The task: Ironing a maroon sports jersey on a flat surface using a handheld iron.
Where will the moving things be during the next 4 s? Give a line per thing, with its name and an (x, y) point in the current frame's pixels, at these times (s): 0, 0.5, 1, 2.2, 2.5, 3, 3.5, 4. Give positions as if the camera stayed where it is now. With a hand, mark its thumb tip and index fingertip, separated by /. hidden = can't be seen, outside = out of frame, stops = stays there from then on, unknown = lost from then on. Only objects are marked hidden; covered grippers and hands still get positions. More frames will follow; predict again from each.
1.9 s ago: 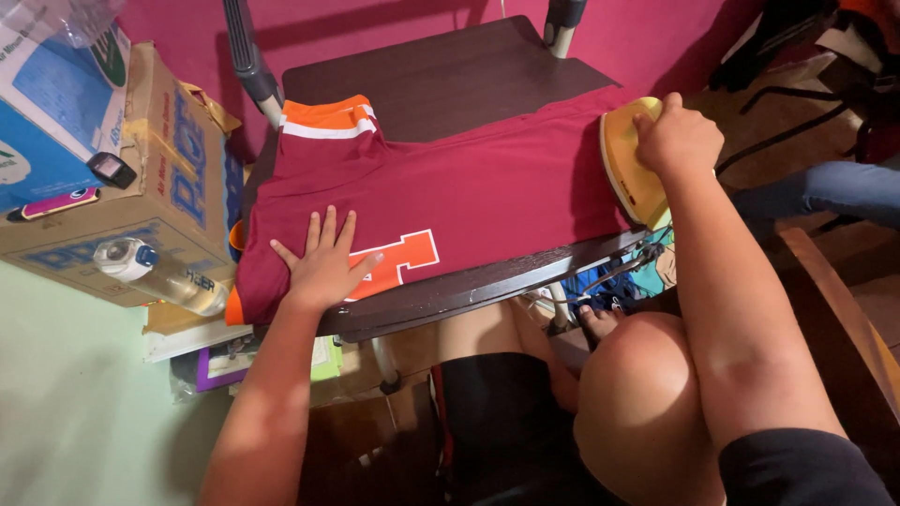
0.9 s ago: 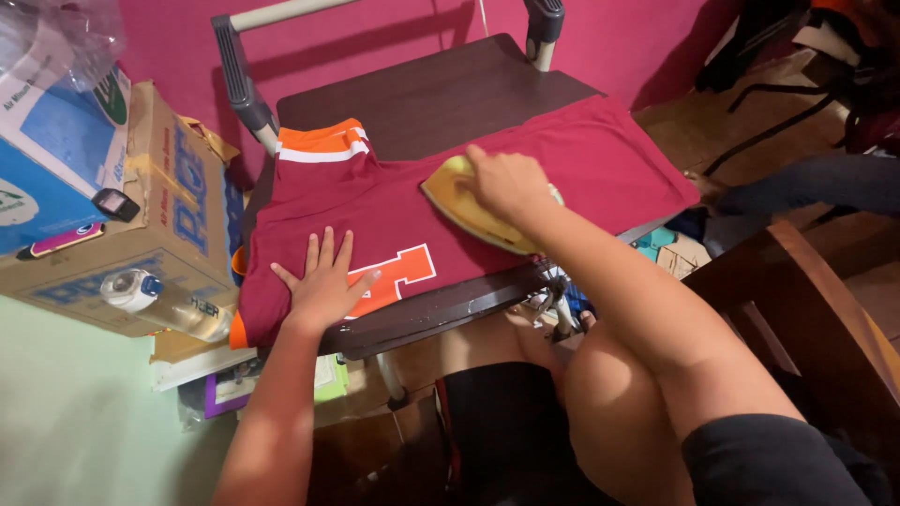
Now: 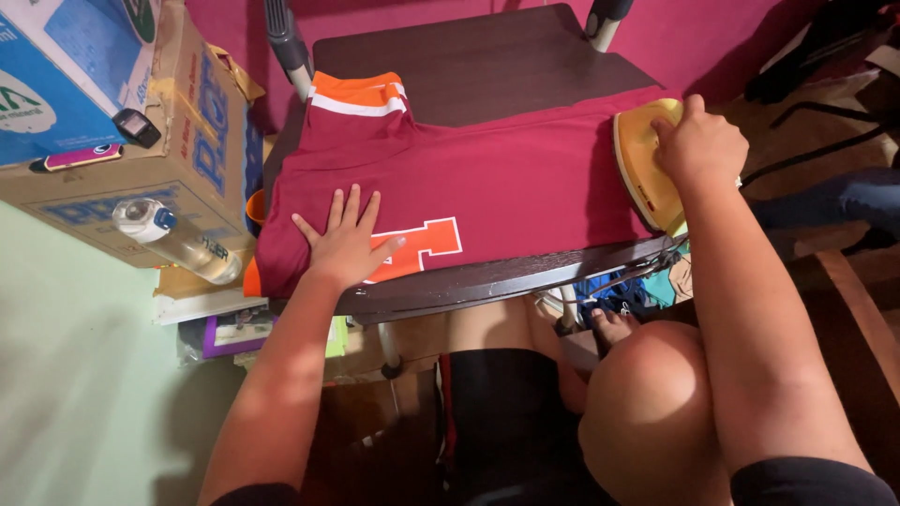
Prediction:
yellow clothes iron: (651, 166) (623, 168) (500, 194) (585, 198) (586, 197) (558, 202) (540, 208) (547, 204)
right hand: (657, 120)/(688, 122) (605, 142)/(644, 120) (478, 175)/(499, 148) (562, 174)/(583, 150) (565, 172)/(585, 148) (535, 181)/(555, 158) (522, 193)/(541, 166) (522, 184)/(544, 157)

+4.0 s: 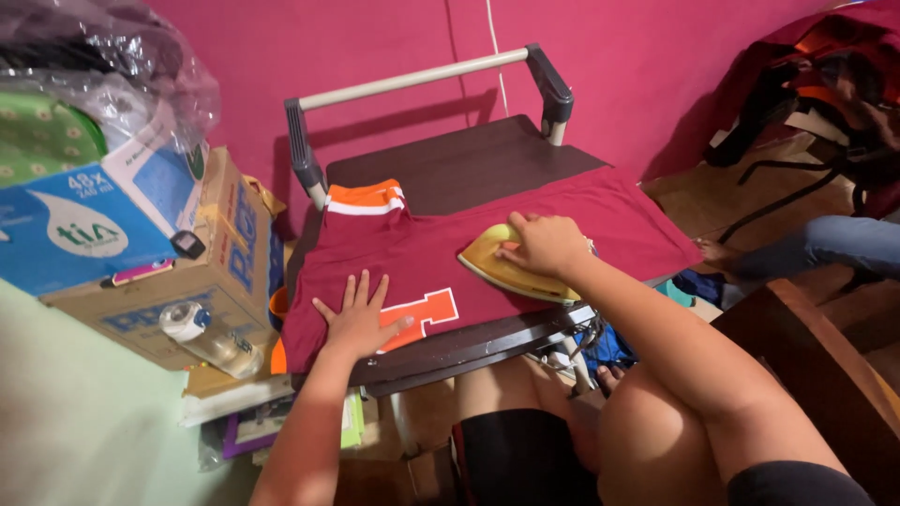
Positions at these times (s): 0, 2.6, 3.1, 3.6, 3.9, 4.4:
left hand: (410, 317)/(386, 279) (411, 323)/(385, 277) (524, 240)/(502, 186) (411, 311)/(386, 273) stops

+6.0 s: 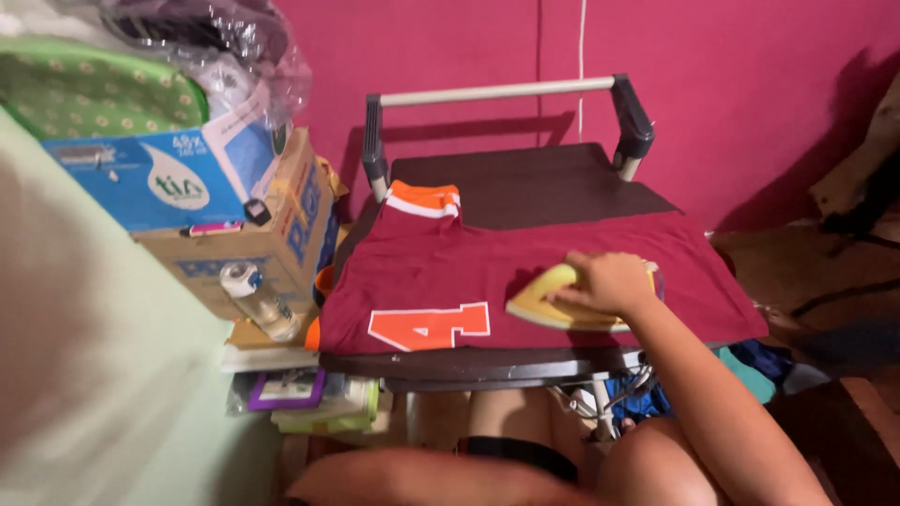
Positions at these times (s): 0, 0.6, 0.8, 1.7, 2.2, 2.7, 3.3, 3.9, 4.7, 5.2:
yellow clothes iron: (574, 299) (593, 289) (584, 292) (609, 294) (620, 287) (536, 287) (434, 269) (470, 200) (420, 243) (428, 244)
maroon sports jersey: (499, 281) (499, 281) (499, 281) (499, 281) (499, 281) (499, 281) (519, 312) (518, 288) (497, 268) (491, 270)
left hand: outside/(673, 501) (484, 397)/(502, 332) (476, 389)/(503, 332) (471, 381)/(497, 331) (498, 401)/(516, 340) (505, 413)/(516, 344) (513, 420)/(532, 356) (490, 384)/(515, 348) (479, 354)/(482, 333) (482, 364)/(490, 344)
right hand: (555, 293)/(575, 270) (568, 269)/(601, 257) (563, 273)/(598, 264) (586, 275)/(603, 251) (601, 275)/(630, 259) (533, 275)/(553, 251) (425, 272)/(445, 247) (454, 197)/(477, 178) (406, 250)/(425, 224) (416, 248)/(438, 222)

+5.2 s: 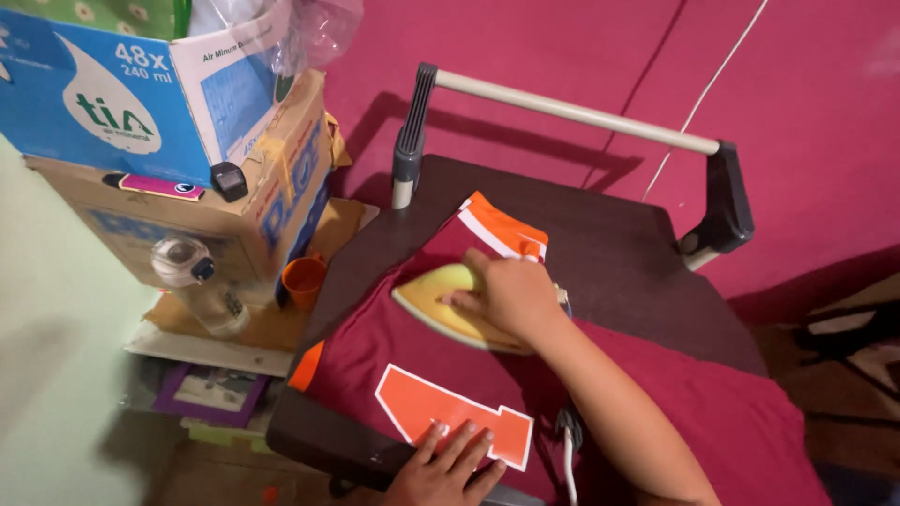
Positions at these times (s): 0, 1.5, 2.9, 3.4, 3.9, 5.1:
yellow clothes iron: (464, 306) (552, 307) (508, 337) (507, 343) (468, 354) (439, 337)
maroon sports jersey: (548, 387) (603, 397) stops
left hand: (483, 477)/(502, 458) outside/(494, 428) outside/(520, 472) outside/(502, 443) outside/(486, 431) (471, 445)/(479, 432)
right hand: (443, 301)/(479, 272) (544, 285)/(572, 278) (506, 333)/(526, 305) (506, 335)/(540, 317) (467, 349)/(488, 318) (430, 336)/(453, 307)

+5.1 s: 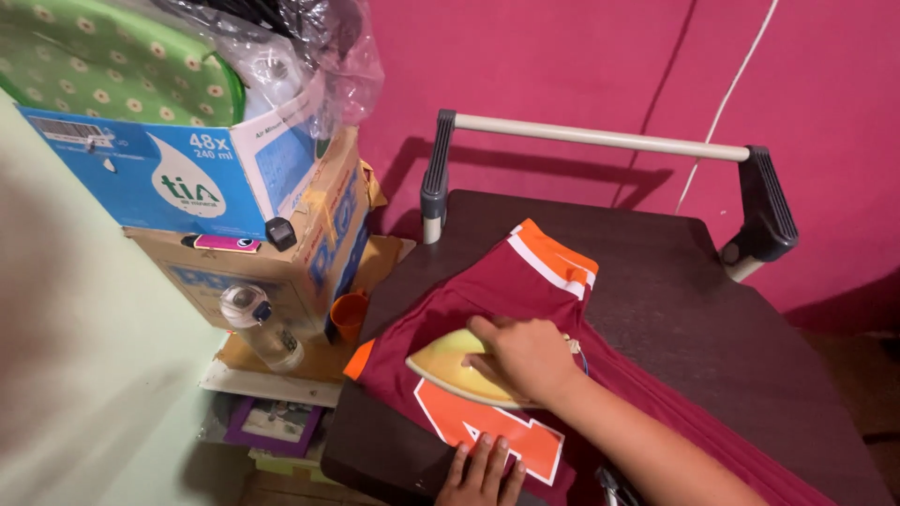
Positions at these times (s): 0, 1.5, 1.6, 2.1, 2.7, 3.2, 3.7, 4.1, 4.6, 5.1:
yellow clothes iron: (475, 368) (491, 375) (492, 377) (510, 388) (510, 388) (540, 393) (671, 397) (606, 406) (775, 391) (678, 412)
maroon sports jersey: (584, 415) (584, 415) (584, 415) (630, 412) (613, 387) (638, 413) (590, 412) (600, 415) (606, 412) (609, 421)
left hand: (515, 477)/(521, 463) (515, 482)/(524, 463) (512, 473)/(520, 454) (516, 470)/(522, 446) (528, 461)/(528, 447) outside/(535, 466) (524, 467)/(508, 397) (519, 464)/(486, 379) (522, 460)/(493, 379) outside/(538, 438)
right hand: (464, 369)/(484, 339) (485, 372)/(504, 340) (484, 383)/(493, 329) (664, 494)/(682, 434) (595, 340)/(581, 298) (535, 388)/(580, 371) (689, 395)/(745, 394) (610, 386)/(654, 381) (791, 356)/(836, 379) (683, 390)/(732, 386)

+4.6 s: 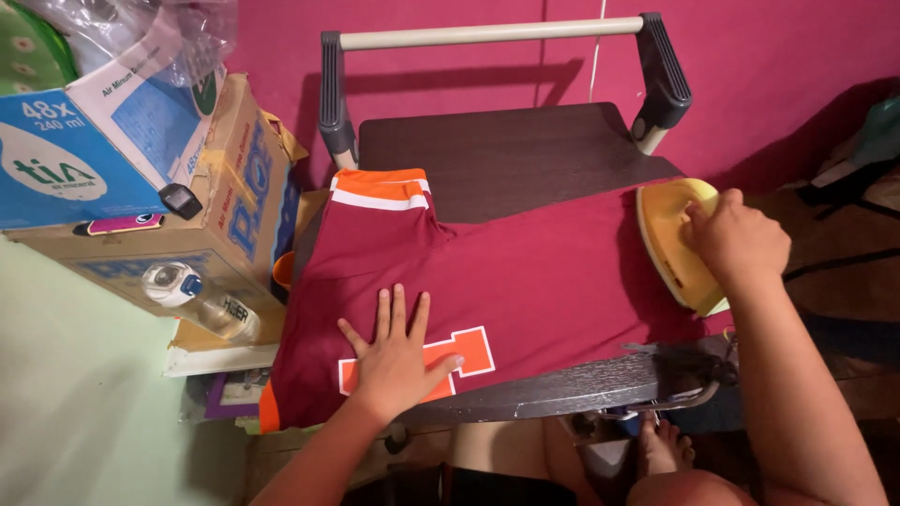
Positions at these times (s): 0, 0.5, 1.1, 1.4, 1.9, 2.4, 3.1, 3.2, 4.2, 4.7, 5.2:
yellow clothes iron: (682, 245) (598, 283) (688, 246) (678, 256) (570, 270) (590, 295) (586, 307) (575, 311) (556, 307) stops
left hand: (461, 356)/(424, 293) (495, 412)/(472, 334) (464, 394)/(484, 355) (463, 385)/(485, 355) (459, 392)/(486, 358) (459, 398)/(486, 359) (473, 426)/(477, 355) (473, 409)/(460, 342) (468, 398)/(454, 337) (467, 395)/(460, 338) (468, 396)/(452, 333)
right hand: (686, 208)/(726, 219) (591, 258)/(634, 245) (687, 221)/(728, 220) (669, 232)/(710, 222) (560, 253)/(598, 236) (591, 283)/(619, 263) (585, 300)/(605, 281) (581, 305)/(596, 283) (568, 301)/(574, 274) (582, 302)/(583, 274) (569, 309)/(588, 281)

